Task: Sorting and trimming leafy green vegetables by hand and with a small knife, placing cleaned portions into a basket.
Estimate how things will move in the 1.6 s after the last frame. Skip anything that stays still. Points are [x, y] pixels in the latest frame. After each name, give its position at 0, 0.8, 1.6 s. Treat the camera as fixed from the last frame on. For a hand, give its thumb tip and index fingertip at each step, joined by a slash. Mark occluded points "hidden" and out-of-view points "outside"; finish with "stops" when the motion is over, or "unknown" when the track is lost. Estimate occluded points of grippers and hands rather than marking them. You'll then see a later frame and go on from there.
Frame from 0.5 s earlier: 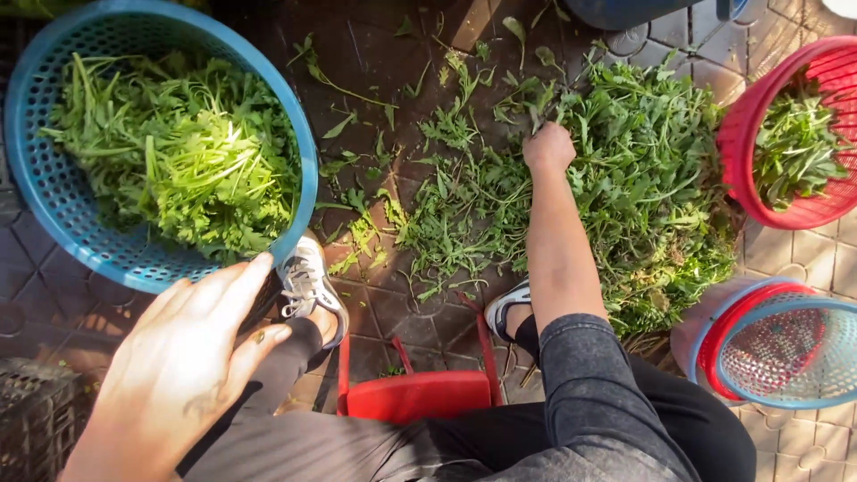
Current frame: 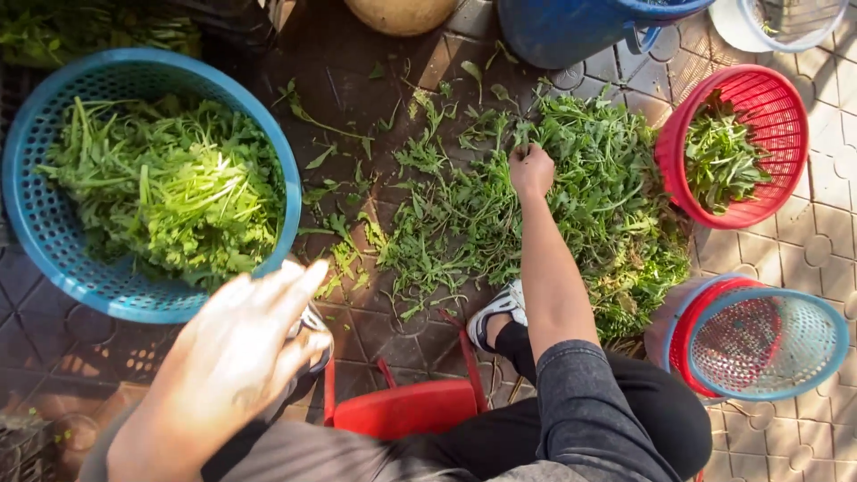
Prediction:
small knife: [522, 151] [464, 193] [465, 285]
leafy green sprig: [522, 134] [418, 202] [217, 219]
left hand: [320, 336]/[319, 269] [405, 234]/[407, 190] [226, 239]/[206, 225]
right hand: [517, 149]/[518, 160] [436, 209]/[438, 196] [516, 243]/[470, 228]

